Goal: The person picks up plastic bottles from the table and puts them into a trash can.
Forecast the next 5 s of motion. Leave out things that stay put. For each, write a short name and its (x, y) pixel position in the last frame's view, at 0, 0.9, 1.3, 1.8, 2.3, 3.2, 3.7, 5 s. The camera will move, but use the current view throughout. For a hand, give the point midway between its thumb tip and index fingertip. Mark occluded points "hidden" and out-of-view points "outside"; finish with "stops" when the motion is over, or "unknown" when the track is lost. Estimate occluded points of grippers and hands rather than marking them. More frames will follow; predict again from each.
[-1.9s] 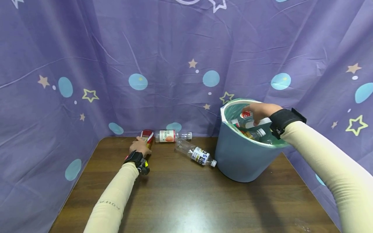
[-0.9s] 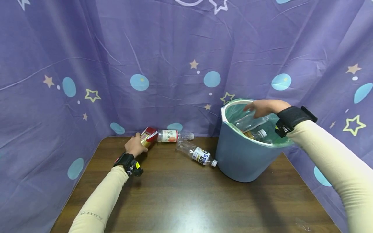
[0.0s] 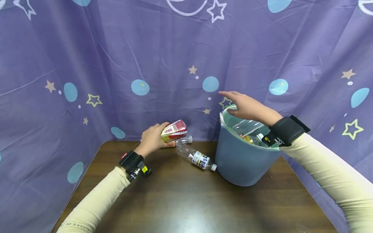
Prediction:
bottle with yellow and red label: (171, 133) (196, 131) (196, 130) (213, 120) (234, 103) (255, 113) (250, 124) (250, 130)
left hand: (172, 135) (196, 133) (197, 133) (185, 131) (187, 143) (190, 153) (189, 155) (188, 162)
right hand: (228, 103) (198, 133) (202, 131) (222, 122) (246, 110) (263, 120) (255, 131) (251, 132)

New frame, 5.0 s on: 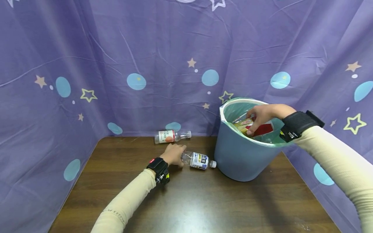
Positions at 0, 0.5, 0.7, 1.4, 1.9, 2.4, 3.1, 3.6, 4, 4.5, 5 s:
bottle with yellow and red label: (254, 129) (257, 136) stops
clear bottle with white and blue label: (195, 160) (193, 160) (194, 160) (194, 158) (188, 144) (188, 129) (190, 127) (194, 123) (198, 116) (227, 92) (256, 104)
left hand: (187, 158) (186, 157) (186, 158) (185, 157) (179, 147) (179, 133) (185, 127) (189, 124) (187, 120) (178, 122) (170, 131)
right hand: (252, 128) (263, 135) (264, 137) (255, 133) (243, 118) (219, 111) (196, 127) (195, 124) (205, 117) (234, 95) (252, 102)

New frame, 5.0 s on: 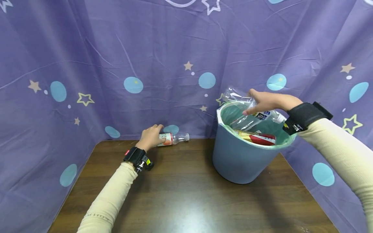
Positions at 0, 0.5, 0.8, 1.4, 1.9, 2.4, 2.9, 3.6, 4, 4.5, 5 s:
clear bottle with white and blue label: (252, 106) (257, 120) (256, 123) (256, 124) (255, 123) (250, 123) (250, 130) (245, 133) stops
clear C100 bottle with white and red label: (171, 139) (171, 139) (171, 139) (171, 138) (171, 139) (171, 142) (168, 143) (169, 131) (182, 116) (197, 112) (217, 102)
left hand: (167, 134) (169, 136) (169, 137) (170, 139) (169, 141) (169, 146) (167, 148) (167, 134) (178, 119) (192, 111) (186, 108)
right hand: (249, 104) (252, 119) (253, 124) (252, 124) (254, 123) (253, 125) (254, 127) (244, 117) (214, 107) (199, 112) (217, 103)

